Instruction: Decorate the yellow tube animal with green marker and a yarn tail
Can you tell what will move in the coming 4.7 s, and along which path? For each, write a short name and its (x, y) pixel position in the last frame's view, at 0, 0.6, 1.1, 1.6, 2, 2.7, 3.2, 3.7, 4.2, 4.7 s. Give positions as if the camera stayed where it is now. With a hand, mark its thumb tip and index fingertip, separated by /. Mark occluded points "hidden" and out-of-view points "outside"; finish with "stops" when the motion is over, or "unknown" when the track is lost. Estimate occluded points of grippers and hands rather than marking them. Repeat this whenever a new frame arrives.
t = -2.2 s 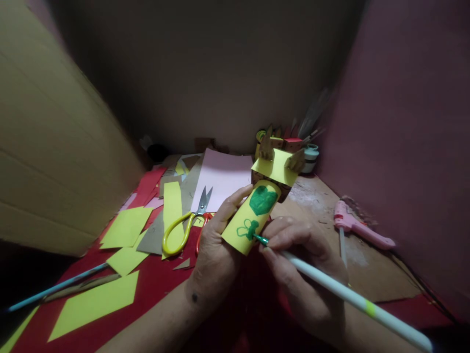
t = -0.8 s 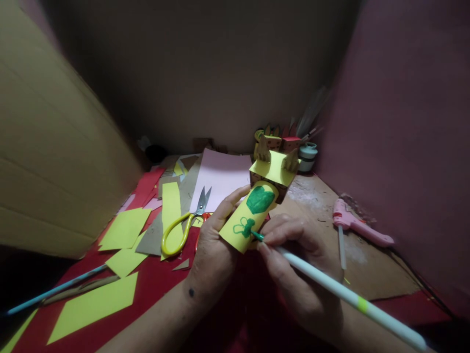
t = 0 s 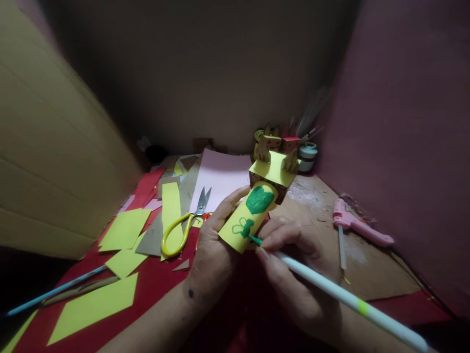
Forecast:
green marker with white barrel: (333, 289) (337, 269) (341, 277) (335, 272) (333, 272) (337, 271) (334, 273) (336, 269) stops
right hand: (262, 248)/(267, 259) (269, 243)/(277, 251) (271, 248)/(278, 257) (266, 243)/(273, 247) (265, 242)/(271, 246) (270, 238)/(276, 243) (266, 242)/(275, 247) (269, 237)/(275, 243) (269, 235)/(274, 239) (273, 234)/(277, 236)

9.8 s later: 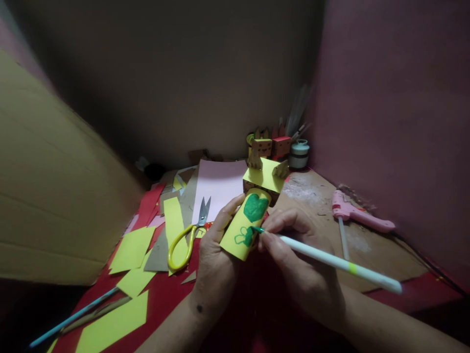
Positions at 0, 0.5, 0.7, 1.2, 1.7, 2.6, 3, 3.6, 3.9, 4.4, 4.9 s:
left hand: (266, 221)/(253, 196) (263, 219)/(253, 194) (259, 217)/(251, 195) (260, 216)/(250, 194) (259, 218)/(249, 195) (264, 220)/(251, 195) (264, 220)/(249, 194) (263, 218)/(251, 195) (260, 220)/(245, 194) stops

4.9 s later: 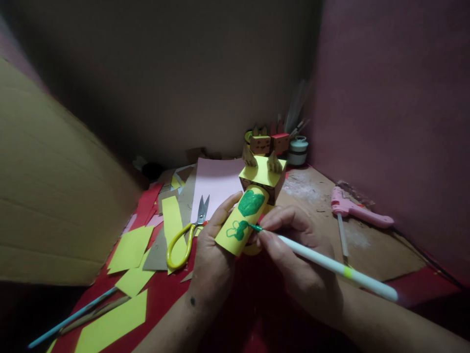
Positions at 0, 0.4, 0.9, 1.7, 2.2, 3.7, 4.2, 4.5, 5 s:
right hand: (263, 232)/(265, 235) (262, 236)/(264, 239) (263, 234)/(265, 237) (264, 234)/(266, 237) (262, 234)/(266, 240) (262, 236)/(266, 241) (260, 239)/(267, 246) (260, 238)/(266, 244) (266, 232)/(268, 238)

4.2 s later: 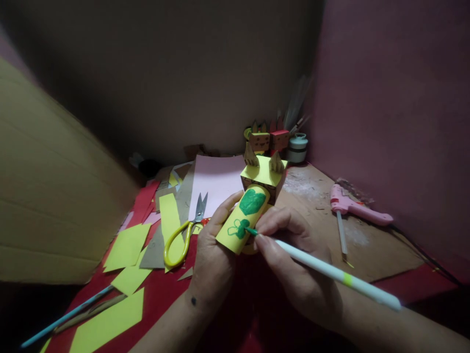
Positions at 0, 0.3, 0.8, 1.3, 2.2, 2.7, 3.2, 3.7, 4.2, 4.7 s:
green marker with white barrel: (322, 268) (323, 267) (328, 262) (326, 263) (324, 266) (323, 266) (324, 265) (323, 267) (328, 267) (332, 261)
right hand: (259, 238)/(266, 244) (259, 236)/(265, 242) (265, 231)/(267, 237) (265, 231)/(267, 237) (262, 236)/(264, 242) (260, 238)/(264, 242) (260, 236)/(266, 243) (259, 238)/(263, 242) (263, 239)/(267, 244) (269, 233)/(271, 237)

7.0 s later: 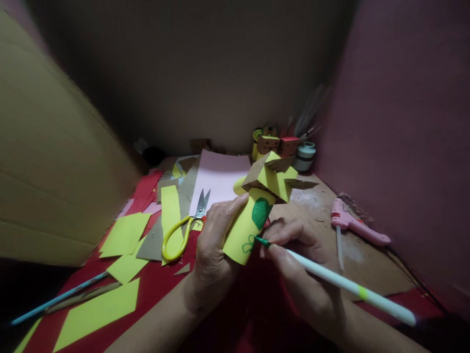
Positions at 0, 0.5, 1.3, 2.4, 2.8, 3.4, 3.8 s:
right hand: (269, 248)/(274, 250) (268, 245)/(272, 249) (265, 246)/(269, 248) (265, 251)/(268, 257) (265, 252)/(270, 261) (268, 248)/(272, 249) (268, 246)/(271, 250)

